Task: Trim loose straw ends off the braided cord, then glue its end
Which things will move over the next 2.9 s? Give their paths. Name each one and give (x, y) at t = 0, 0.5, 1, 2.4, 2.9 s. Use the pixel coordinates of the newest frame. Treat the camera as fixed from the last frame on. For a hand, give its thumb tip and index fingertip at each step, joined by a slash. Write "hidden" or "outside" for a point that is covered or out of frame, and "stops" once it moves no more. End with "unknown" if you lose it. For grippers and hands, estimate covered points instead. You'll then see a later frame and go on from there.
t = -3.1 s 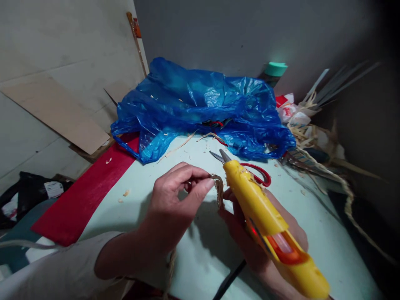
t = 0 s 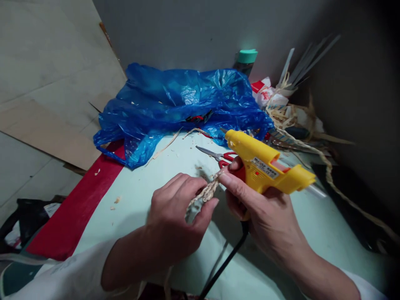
yellow hot glue gun: (262, 164) (263, 164) (260, 159) (258, 155) (257, 160)
braided straw cord: (204, 195) (203, 194) (208, 188) (211, 199) (211, 185)
left hand: (212, 198)/(210, 192) (203, 196)/(206, 193) (205, 194)/(204, 202) (205, 189)/(216, 201) (209, 183)/(217, 192)
right hand: (222, 171)/(231, 169) (222, 173)/(230, 171) (222, 173)/(232, 168) (232, 175)/(233, 169) (223, 175)/(220, 169)

